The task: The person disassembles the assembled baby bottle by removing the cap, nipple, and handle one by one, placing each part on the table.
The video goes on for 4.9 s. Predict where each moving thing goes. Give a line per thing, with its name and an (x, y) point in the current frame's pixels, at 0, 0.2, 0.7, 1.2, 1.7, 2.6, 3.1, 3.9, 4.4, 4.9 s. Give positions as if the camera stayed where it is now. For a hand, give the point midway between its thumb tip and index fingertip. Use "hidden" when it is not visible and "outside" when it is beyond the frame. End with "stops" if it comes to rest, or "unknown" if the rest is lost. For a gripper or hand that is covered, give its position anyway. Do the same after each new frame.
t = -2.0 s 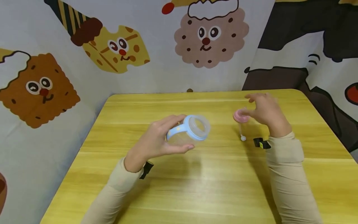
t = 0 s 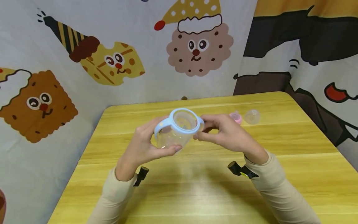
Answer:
light blue bottle handle ring: (183, 122) (187, 119) (196, 108) (206, 84) (203, 81) (199, 88) (200, 93) (201, 98) (201, 103) (201, 107)
right hand: (195, 135) (198, 132) (206, 122) (215, 110) (217, 108) (214, 107) (214, 108) (215, 111) (213, 115) (213, 118)

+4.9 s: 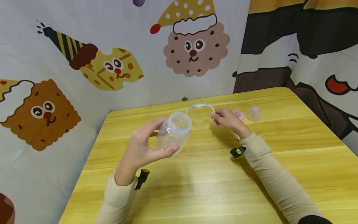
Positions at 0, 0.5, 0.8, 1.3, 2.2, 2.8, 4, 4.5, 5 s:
clear baby bottle body: (173, 134) (173, 133) (174, 133) (174, 133) (174, 133) (172, 134) (172, 133) (170, 130) (164, 122)
light blue bottle handle ring: (200, 107) (200, 111) (200, 113) (202, 116) stops
left hand: (174, 135) (174, 134) (174, 133) (174, 133) (175, 133) (174, 133) (174, 132) (171, 128) (165, 120)
right hand: (213, 117) (212, 121) (212, 123) (212, 124) (214, 123) (217, 112) (231, 98) stops

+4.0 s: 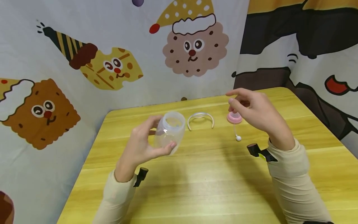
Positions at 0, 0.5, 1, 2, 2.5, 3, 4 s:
clear baby bottle body: (170, 133) (168, 129) (163, 122) (162, 121) stops
left hand: (172, 131) (169, 128) (164, 119) stops
right hand: (228, 98) (229, 98) (229, 98) (233, 99) (234, 99) (238, 97) (241, 89)

